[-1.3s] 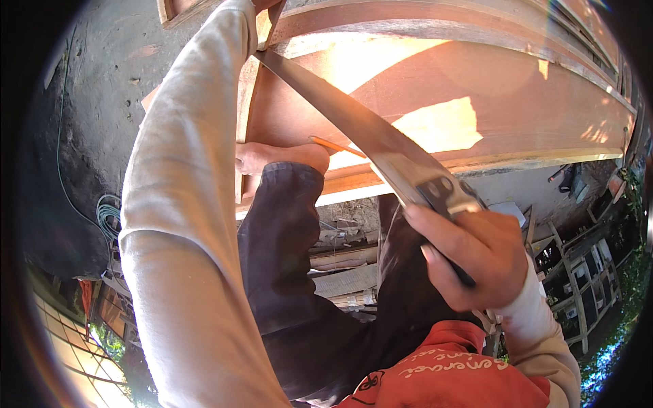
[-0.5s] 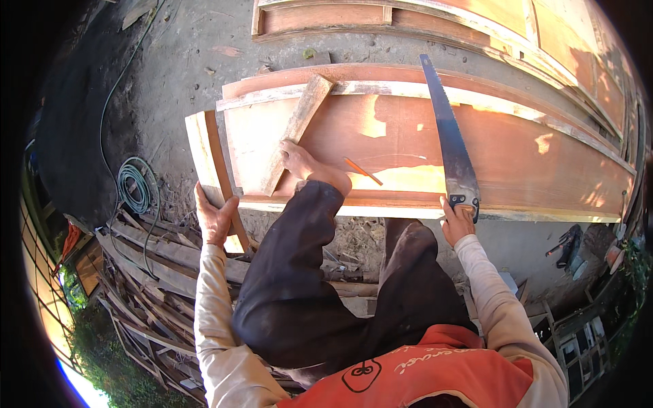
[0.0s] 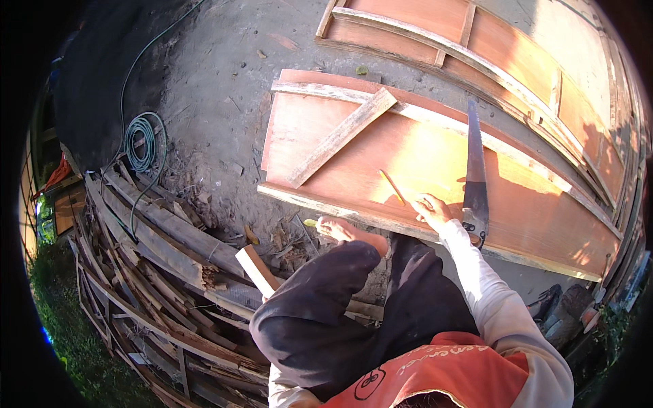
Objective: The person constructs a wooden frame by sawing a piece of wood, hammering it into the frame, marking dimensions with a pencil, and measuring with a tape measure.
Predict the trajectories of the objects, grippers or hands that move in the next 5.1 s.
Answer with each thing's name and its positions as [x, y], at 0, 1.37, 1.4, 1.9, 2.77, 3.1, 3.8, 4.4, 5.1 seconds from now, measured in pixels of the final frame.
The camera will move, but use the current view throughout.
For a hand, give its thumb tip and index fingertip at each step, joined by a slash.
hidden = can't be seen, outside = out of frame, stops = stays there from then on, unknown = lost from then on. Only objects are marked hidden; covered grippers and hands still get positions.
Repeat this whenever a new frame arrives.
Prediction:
short pale wooden crosspiece: [261, 275] [262, 131] [262, 131] [270, 130] [270, 139] [271, 141] [267, 144] [266, 150] [266, 144]
thick brown wooden offcut: [343, 138] [395, 212] [391, 212] [351, 163] [323, 184] [325, 182] [305, 236] [305, 253] [321, 186]
left hand: [273, 291]/[268, 285] [265, 146]/[255, 138] [265, 146]/[255, 138] [273, 144]/[263, 137] [274, 148]/[263, 135] [273, 150]/[263, 137] [271, 149]/[259, 139] [265, 155]/[261, 144] [268, 148]/[259, 137]
right hand: [413, 203]/[414, 197] [371, 185]/[359, 181] [369, 184]/[354, 180] [285, 164]/[304, 141] [268, 156]/[266, 163] [263, 154]/[262, 163] [252, 202]/[249, 210] [251, 209]/[249, 214] [261, 156]/[258, 164]

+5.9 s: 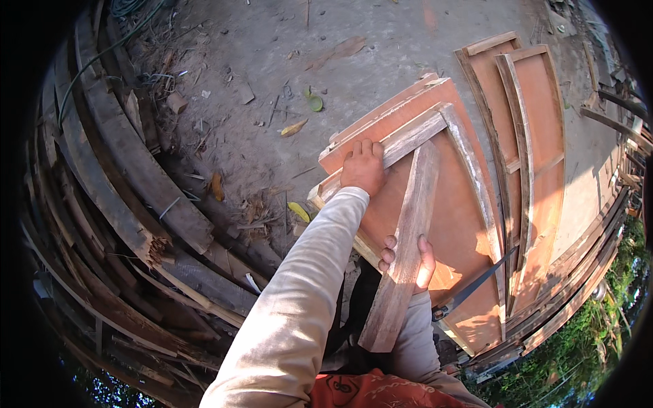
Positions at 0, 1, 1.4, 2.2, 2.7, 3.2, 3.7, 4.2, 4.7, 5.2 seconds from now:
short pale wooden crosspiece: [385, 154] [389, 155] [394, 150] [389, 146] [408, 125] [449, 150] [445, 181] stops
thick brown wooden offcut: [407, 245] [355, 296] [362, 291] [408, 237] [446, 328] [401, 387] [383, 389] [384, 389] [402, 390] outside
left hand: [382, 170]/[376, 148] [378, 165]/[377, 152] [383, 162]/[383, 147] [386, 163]/[380, 143] [407, 152]/[401, 130] [444, 207]/[433, 150] [417, 348]/[408, 338] [457, 373]/[460, 363] [468, 362]/[470, 358] [487, 371]/[488, 368]
right hand: [425, 239]/[398, 234] [364, 277]/[341, 281] [373, 275]/[348, 275] [429, 230]/[402, 224] [469, 323]/[453, 316] [413, 388]/[405, 383] [397, 389]/[393, 383] [392, 388]/[388, 382] [408, 389]/[406, 383] outside

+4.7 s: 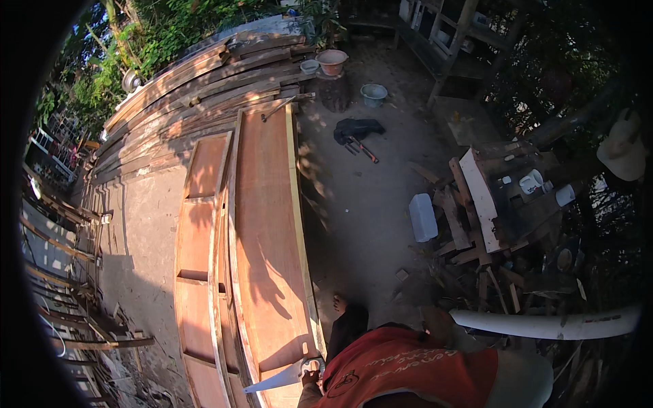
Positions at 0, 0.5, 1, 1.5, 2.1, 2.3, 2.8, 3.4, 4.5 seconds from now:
thick brown wooden offcut: [437, 323] [468, 201] [499, 171] [537, 170] stops
left hand: [320, 368]/[318, 371] [280, 226]/[279, 228] [334, 264]/[328, 268] [332, 221]/[326, 228] [275, 152]/[272, 158] [299, 168]/[297, 178] [368, 158]/[372, 168] [324, 155]/[326, 163] [296, 68]/[296, 73]
right hand: [430, 310]/[426, 315] [473, 176]/[486, 169] [496, 147]/[502, 134] [486, 137]/[497, 132] [381, 124]/[385, 128] [378, 107]/[383, 111] [359, 70]/[362, 73] [337, 86]/[338, 88] [330, 37]/[333, 37]

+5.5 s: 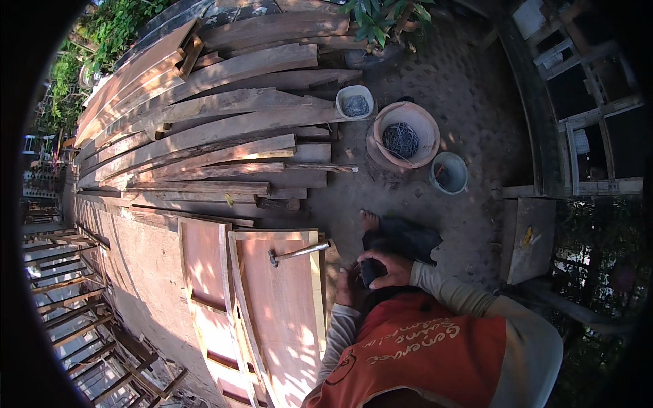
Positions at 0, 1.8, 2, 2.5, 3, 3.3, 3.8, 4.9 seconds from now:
tape measure with yellow blade: [369, 272] [422, 392] [423, 404] outside outside outside outside outside
left hand: [364, 274]/[365, 261] [419, 394]/[421, 390] [420, 406]/[423, 401] outside outside outside outside outside

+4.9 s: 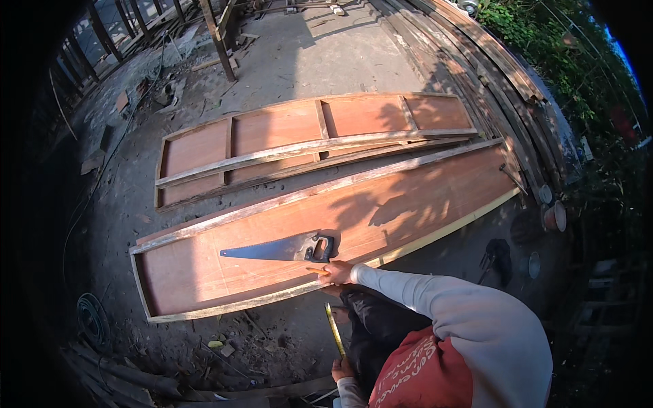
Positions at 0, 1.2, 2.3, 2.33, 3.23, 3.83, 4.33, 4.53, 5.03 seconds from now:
orange carpenter pencil: [319, 271] [539, 182] [514, 187] [514, 188] [509, 195] [507, 247] [475, 247] [472, 251] [472, 245]
tape measure with yellow blade: [344, 362] [509, 207] [493, 196] [493, 197] [493, 200] [395, 251] [366, 263] stops
metal-handled hammer: [513, 178] [510, 170] [472, 164] stops
left hand: [338, 360]/[339, 360] [492, 171]/[488, 176] [497, 194]/[491, 198] [497, 195]/[490, 198] [498, 197]/[491, 201] [403, 249]/[394, 253] [373, 261]/[365, 263] stops
right hand: [312, 285]/[318, 282] [541, 172]/[539, 174] [524, 177]/[519, 178] [524, 178]/[520, 179] [516, 183]/[515, 186] [513, 232]/[506, 237] [470, 242]/[467, 244] [468, 246]/[465, 248] [472, 235]/[467, 239]

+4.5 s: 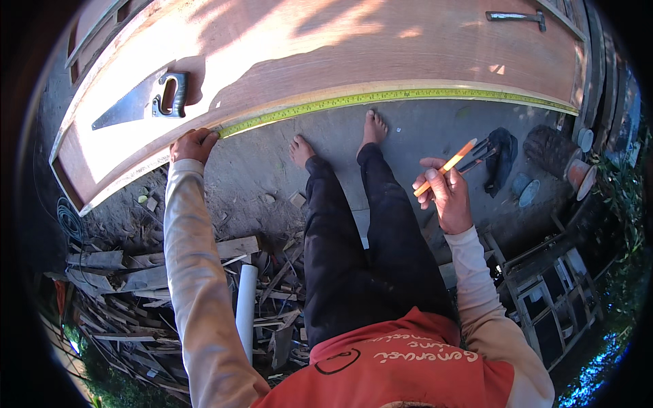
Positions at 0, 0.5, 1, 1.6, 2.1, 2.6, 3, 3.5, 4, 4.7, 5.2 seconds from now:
orange carpenter pencil: [446, 167] [442, 159] [360, 157] [271, 120] [268, 129] [266, 135] [266, 134] [268, 135] [268, 131] [511, 129] [540, 89]
tape measure with yellow blade: [204, 138] [206, 135] [204, 142] [206, 147] [208, 150] [209, 149] [208, 149] [209, 150] [209, 146] [210, 128] [219, 120]
left hand: [215, 135]/[209, 134] [218, 137]/[212, 136] [216, 141]/[211, 143] [213, 147]/[208, 150] [212, 150]/[208, 153] [212, 149]/[208, 150] [211, 150]/[208, 150] [212, 152]/[209, 150] [211, 147]/[208, 147] [218, 127]/[212, 129] [226, 119]/[217, 122]
right hand: [431, 169]/[423, 165] [452, 156]/[436, 148] [349, 148]/[344, 134] [248, 129]/[251, 123] [246, 137]/[251, 131] [244, 142]/[251, 136] [245, 142]/[251, 136] [247, 142]/[251, 135] [248, 138]/[252, 132] [494, 117]/[493, 115] [524, 84]/[522, 84]

